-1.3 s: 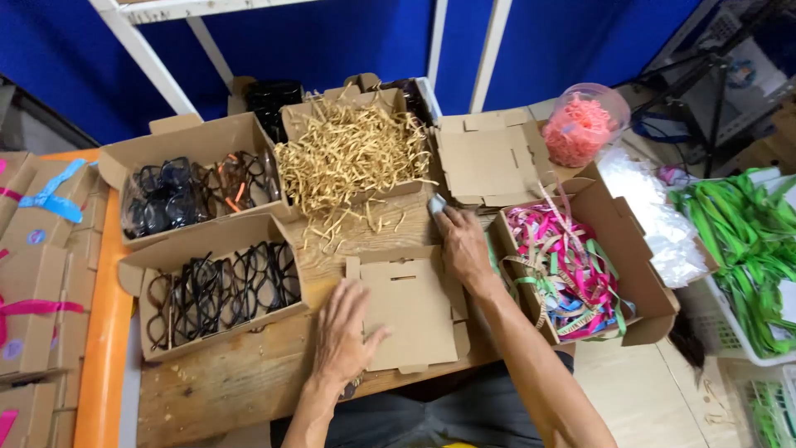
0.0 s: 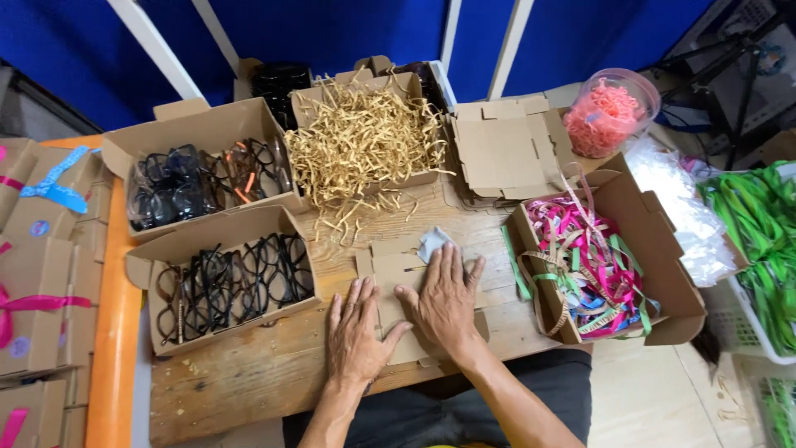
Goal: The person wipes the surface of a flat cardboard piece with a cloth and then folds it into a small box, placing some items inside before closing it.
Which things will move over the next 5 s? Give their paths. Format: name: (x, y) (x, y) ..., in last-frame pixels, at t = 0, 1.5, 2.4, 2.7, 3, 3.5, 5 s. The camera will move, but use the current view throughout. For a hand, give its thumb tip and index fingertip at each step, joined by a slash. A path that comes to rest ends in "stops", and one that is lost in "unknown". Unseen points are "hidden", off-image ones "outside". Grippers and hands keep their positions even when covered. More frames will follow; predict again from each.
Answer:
small light blue cloth: (435, 245) (393, 262) (460, 237) (478, 302) (466, 279) (455, 285) (388, 268)
flat cardboard box blank with round sticker: (417, 302) (424, 298) (421, 298) (424, 301) (422, 301) (418, 289) (420, 285)
left hand: (411, 325)/(377, 284) (394, 325)/(366, 278) (416, 331)/(364, 275) (413, 329)/(359, 276) (410, 323)/(377, 282) (412, 316)/(374, 278) (388, 333)/(367, 287)
right hand: (396, 289)/(438, 247) (353, 311)/(370, 261) (426, 264)/(450, 227) (439, 340)/(473, 294) (434, 319)/(464, 274) (419, 325)/(459, 282) (358, 314)/(375, 267)

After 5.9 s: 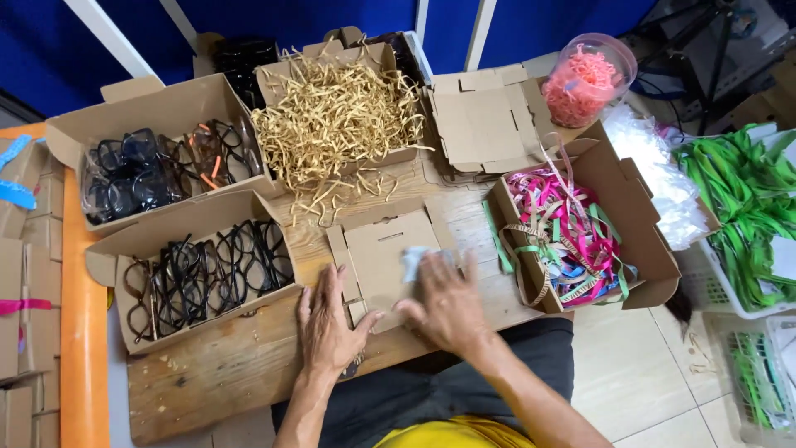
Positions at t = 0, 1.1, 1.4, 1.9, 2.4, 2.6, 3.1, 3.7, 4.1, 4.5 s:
small light blue cloth: (425, 263) (456, 299) (404, 294) (369, 304) (402, 336) (415, 330) (447, 303) (440, 301) (412, 250) (353, 231)
left hand: (383, 314)/(339, 266) (385, 315)/(359, 276) (340, 288)/(358, 271) (332, 272)/(356, 270) (362, 290)/(356, 275) (367, 296)/(356, 275) (364, 292)/(357, 275) (363, 291)/(357, 273) (362, 291)/(356, 271) (382, 306)/(346, 264)
right hand: (395, 303)/(418, 254) (415, 356)/(442, 297) (368, 372)/(387, 297) (335, 398)/(345, 312) (385, 410)/(389, 340) (389, 410)/(399, 335) (411, 377)/(430, 304) (400, 378)/(424, 308) (367, 304)/(399, 251) (326, 295)/(331, 237)

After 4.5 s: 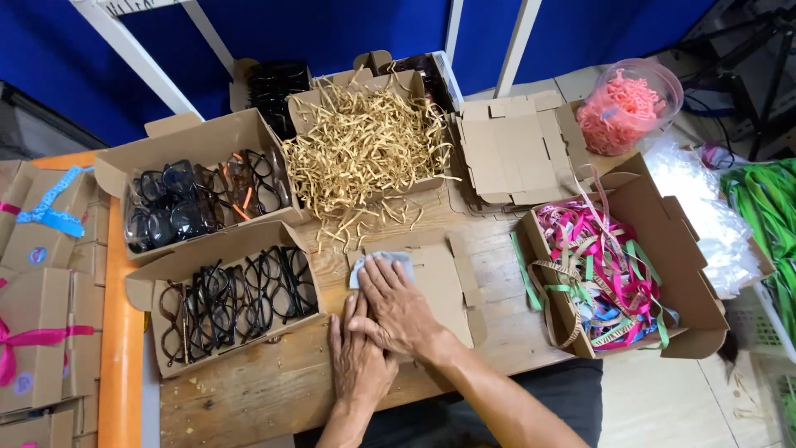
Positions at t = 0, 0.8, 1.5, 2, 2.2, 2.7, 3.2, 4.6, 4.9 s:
small light blue cloth: (379, 266) (444, 274) (454, 300) (508, 286) (508, 286) (508, 286) (508, 286) (429, 248) (387, 243)
flat cardboard box blank with round sticker: (418, 296) (411, 293) (414, 293) (413, 299) (414, 301) (415, 304) (510, 264) (417, 309) (424, 305)
left hand: (405, 339)/(371, 296) (407, 331)/(373, 300) (407, 333)/(373, 301) (406, 335)/(371, 301) (404, 333)/(369, 300) (401, 333)/(368, 299) (341, 344)/(337, 305) (396, 351)/(394, 318) (394, 350)/(392, 324)
right hand: (350, 328)/(357, 269) (412, 321)/(448, 275) (410, 355)/(444, 300) (468, 305)/(483, 289) (454, 301)/(475, 288) (453, 330)/(474, 299) (516, 302)/(513, 309) (407, 300)/(435, 248) (364, 294)/(390, 241)

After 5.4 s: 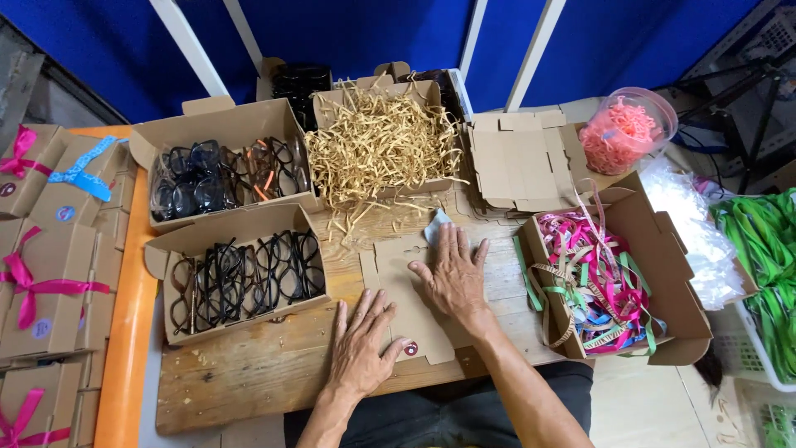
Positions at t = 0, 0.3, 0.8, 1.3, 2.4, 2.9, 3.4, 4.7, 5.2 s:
small light blue cloth: (439, 228) (442, 253) (461, 274) (461, 274) (461, 274) (461, 274) (461, 274) (462, 271) (429, 242)
loose tan shredded paper strands: (373, 218) (373, 218) (366, 214) (357, 215) (354, 216) (357, 213) (354, 209) (353, 225) (353, 225)
right hand: (412, 266)/(444, 223) (417, 291)/(450, 251) (382, 228)/(382, 228) (348, 235)/(347, 227) (371, 220)/(373, 219) (381, 206)/(376, 210) (369, 211)/(369, 206) (421, 282)/(426, 260) (380, 270)/(408, 231)

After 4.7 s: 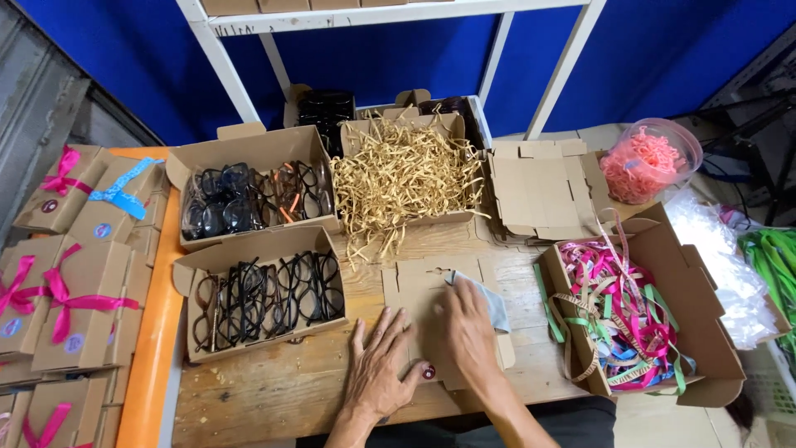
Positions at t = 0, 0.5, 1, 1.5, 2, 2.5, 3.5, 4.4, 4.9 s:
small light blue cloth: (485, 299) (451, 267) (421, 293) (469, 278) (475, 295) (424, 322) (493, 276) (439, 313) (398, 290)
left hand: (428, 364)/(414, 322) (427, 363)/(415, 327) (423, 364)/(414, 320) (427, 364)/(416, 327) (425, 367)/(412, 328) (420, 367)/(399, 321) (427, 364)/(393, 319) (420, 362)/(397, 337) (426, 364)/(381, 323)
right hand: (441, 307)/(446, 284) (400, 292)/(429, 255) (388, 338)/(397, 290) (430, 311)/(455, 268) (432, 331)/(453, 285) (388, 376)/(399, 314) (450, 300)/(473, 261) (406, 368)/(416, 307) (377, 337)/(377, 287)

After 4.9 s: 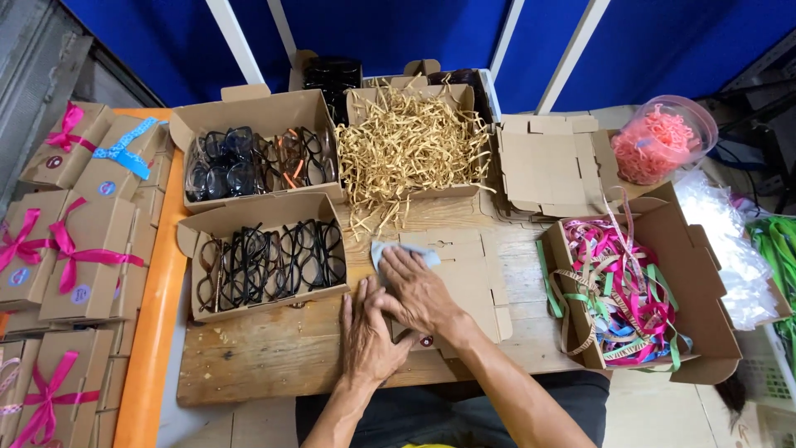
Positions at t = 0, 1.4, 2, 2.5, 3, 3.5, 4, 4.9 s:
small light blue cloth: (400, 256) (474, 300) (420, 305) (482, 313) (487, 319) (486, 237) (494, 271) (427, 330)
flat cardboard box blank with round sticker: (445, 291) (445, 289) (449, 287) (444, 291) (445, 289) (438, 273) (441, 275) (450, 274)
left hand: (425, 332)/(381, 290) (427, 336)/(378, 278) (417, 339)/(382, 278) (426, 337)/(392, 282) (429, 342)/(392, 283) (435, 316)/(404, 271) (403, 303)/(384, 268) (390, 294)/(399, 270)
right hand: (377, 303)/(379, 256) (453, 331)/(459, 296) (393, 358)/(392, 314) (462, 351)/(461, 312) (459, 348)/(466, 316) (452, 260)/(473, 223) (460, 305)/(482, 261) (392, 379)/(404, 320)

